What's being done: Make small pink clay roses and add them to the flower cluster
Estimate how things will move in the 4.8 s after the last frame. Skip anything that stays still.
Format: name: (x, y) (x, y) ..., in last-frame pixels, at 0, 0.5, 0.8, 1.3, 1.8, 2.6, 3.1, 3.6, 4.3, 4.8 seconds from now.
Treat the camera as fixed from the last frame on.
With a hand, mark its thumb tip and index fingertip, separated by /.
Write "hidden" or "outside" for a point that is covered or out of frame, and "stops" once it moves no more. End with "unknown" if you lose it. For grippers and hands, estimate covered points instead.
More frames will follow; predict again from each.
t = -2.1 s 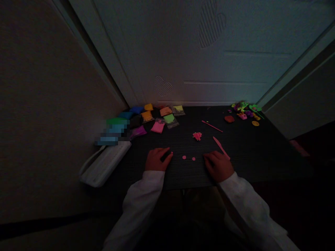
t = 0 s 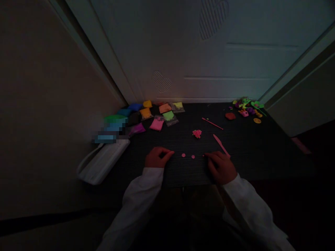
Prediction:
left hand: (173, 152)/(170, 153) (169, 151)/(171, 148) (173, 154)/(169, 155) (170, 151)/(171, 148) (164, 148)/(161, 139) (167, 149)/(164, 141) stops
right hand: (210, 161)/(204, 155) (212, 159)/(206, 155) (211, 161)/(206, 156) (212, 162)/(207, 156) (211, 163)/(206, 156) (208, 165)/(203, 156) (208, 164)/(204, 156) (209, 163)/(205, 156) (198, 158)/(197, 155) (197, 158)/(196, 156)

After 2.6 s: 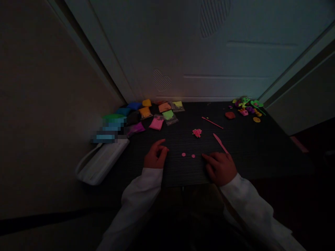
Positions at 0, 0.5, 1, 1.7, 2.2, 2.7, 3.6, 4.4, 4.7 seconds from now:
small flat pink clay disc: (193, 156) (193, 156) (193, 156) (193, 156) (193, 156) (193, 156) (193, 156) (187, 154) (186, 154)
left hand: (167, 148)/(164, 140) (167, 149)/(164, 140) (167, 149)/(164, 141) (168, 149)/(166, 141) (168, 149)/(165, 141) (169, 149)/(166, 141) (169, 149)/(166, 141) (173, 155)/(177, 149) (176, 159)/(180, 154)
right hand: (208, 164)/(203, 155) (209, 163)/(204, 155) (210, 162)/(205, 155) (199, 157)/(197, 154) (197, 156)/(196, 155) (197, 156)/(196, 154) (196, 156)/(196, 155) (190, 153)/(190, 153) (189, 153)/(189, 153)

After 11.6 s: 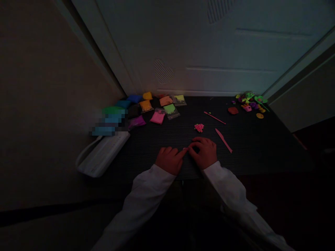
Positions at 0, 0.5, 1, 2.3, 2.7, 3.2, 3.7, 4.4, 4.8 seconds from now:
tiny pink clay bit: hidden hidden hidden (205, 150) (205, 150) (207, 149) (201, 144) (198, 145) (197, 147)
left hand: (181, 158)/(187, 149) (181, 158)/(188, 149) (180, 157)/(185, 150) (182, 156)/(189, 149) (180, 157)/(185, 150) (179, 154)/(182, 146) (174, 147)/(172, 137) (177, 149)/(174, 147) (175, 148)/(176, 148)
right hand: (190, 148)/(190, 148) (194, 150)/(191, 148) (193, 151)/(188, 150) (216, 143)/(210, 142) (208, 151)/(205, 148) (209, 149)/(210, 149) (202, 145)/(203, 148) (200, 146)/(198, 144) (200, 147)/(199, 147)

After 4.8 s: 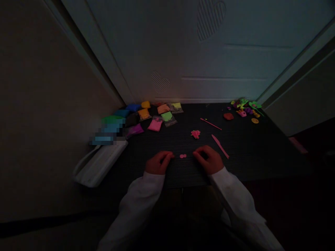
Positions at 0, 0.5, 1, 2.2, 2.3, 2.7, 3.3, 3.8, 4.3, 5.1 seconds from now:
right hand: (196, 153)/(196, 153) (199, 150)/(199, 155) (199, 151)/(196, 148) (192, 156)/(191, 154) (192, 157)/(191, 153) (194, 159)/(192, 153) (195, 163)/(191, 155) (194, 164)/(191, 156) (196, 164)/(191, 156) (202, 158)/(200, 156)

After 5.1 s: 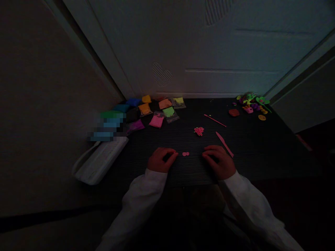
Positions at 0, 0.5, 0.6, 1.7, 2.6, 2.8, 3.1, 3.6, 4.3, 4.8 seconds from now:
tiny pink clay ball: (177, 153) (176, 153) (176, 153) (177, 146) (179, 147) (178, 148) (178, 146) hidden hidden hidden
left hand: (177, 154)/(175, 153) (176, 153)/(175, 153) (175, 153)/(175, 152) (177, 146)/(177, 144) (179, 148)/(179, 147) (178, 148)/(178, 147) (178, 147)/(178, 146) (182, 146)/(179, 146) (182, 147)/(181, 142) (181, 146)/(180, 142)

